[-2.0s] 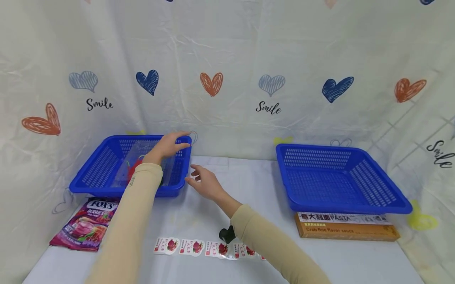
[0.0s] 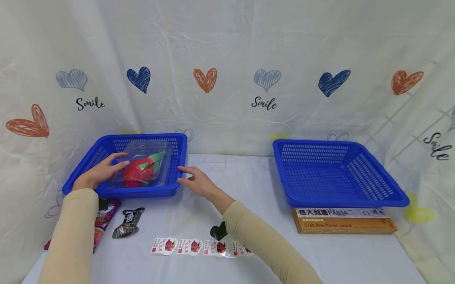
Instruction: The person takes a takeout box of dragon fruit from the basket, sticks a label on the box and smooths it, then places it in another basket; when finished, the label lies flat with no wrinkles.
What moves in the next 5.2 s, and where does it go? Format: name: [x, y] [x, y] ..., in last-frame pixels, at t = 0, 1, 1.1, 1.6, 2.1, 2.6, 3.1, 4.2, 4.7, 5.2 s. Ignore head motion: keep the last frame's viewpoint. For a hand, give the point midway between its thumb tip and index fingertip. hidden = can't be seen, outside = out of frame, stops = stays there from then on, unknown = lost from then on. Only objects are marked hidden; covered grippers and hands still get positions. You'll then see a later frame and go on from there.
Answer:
clear plastic takeout box with dragon fruit: [143, 165] [151, 164] [151, 165] [151, 164] [151, 162] [153, 157] [155, 153] [169, 144] [182, 143] [194, 148]
left hand: [132, 159] [142, 157] [142, 157] [143, 159] [141, 155] [140, 145] [143, 141] [156, 130] [167, 130] [179, 136]
right hand: [183, 173] [183, 173] [182, 173] [183, 173] [182, 174] [186, 171] [193, 163] [196, 141] [207, 141] [218, 143]

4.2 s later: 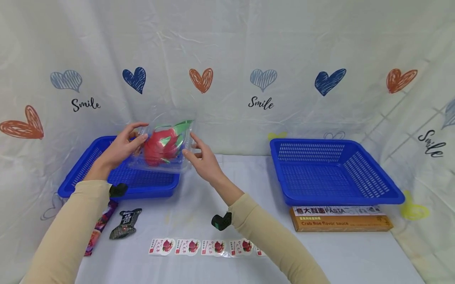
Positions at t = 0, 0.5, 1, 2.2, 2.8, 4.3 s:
clear plastic takeout box with dragon fruit: [164, 144] [176, 144] [187, 148] [213, 166] [220, 174] [226, 183]
left hand: [152, 130] [163, 130] [176, 136] [205, 158] [213, 169] [218, 178]
right hand: [192, 141] [204, 141] [214, 143] [241, 161] [247, 169] [253, 181]

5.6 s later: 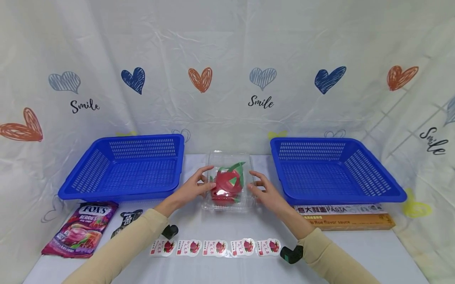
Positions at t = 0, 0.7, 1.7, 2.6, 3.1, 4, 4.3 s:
left hand: [220, 176] [219, 175] [209, 197] [232, 237] [269, 243] [271, 247] [271, 247]
right hand: [255, 179] [256, 178] [271, 194] [291, 219] [290, 231] [283, 244] [282, 247]

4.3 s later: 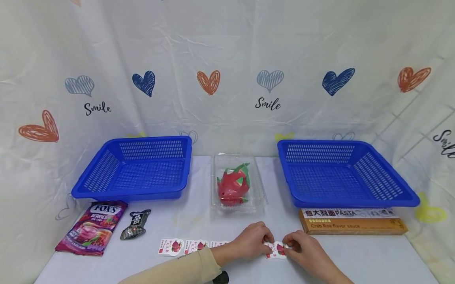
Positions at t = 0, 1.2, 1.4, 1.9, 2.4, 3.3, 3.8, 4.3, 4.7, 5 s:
white dragon fruit label sticker: [277, 250] [277, 250] [277, 250] [277, 251] [278, 251] [279, 247] [283, 243] [284, 228] [281, 216] [280, 213]
left hand: [278, 250] [278, 250] [278, 249] [278, 250] [279, 250] [278, 254] [285, 240] [290, 224] [287, 215] [283, 209]
right hand: [289, 250] [291, 244] [291, 244] [290, 245] [290, 245] [289, 242] [290, 231] [288, 214] [285, 204] [284, 199]

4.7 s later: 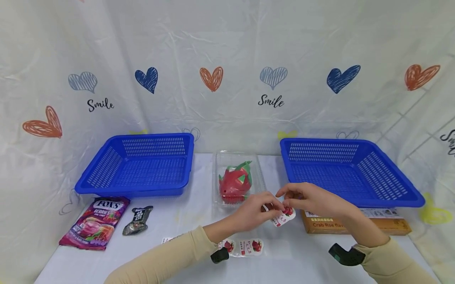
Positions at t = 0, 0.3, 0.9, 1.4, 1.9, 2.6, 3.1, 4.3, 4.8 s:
white dragon fruit label sticker: [283, 215] [282, 211] [275, 192] [263, 177] [261, 174] [259, 172] [254, 169] [246, 167] [241, 169]
left hand: [289, 214] [285, 208] [278, 194] [266, 177] [265, 175] [263, 172] [258, 168] [250, 168] [244, 165]
right hand: [287, 202] [286, 198] [287, 180] [278, 180] [272, 173] [268, 172] [265, 169] [254, 167] [249, 168]

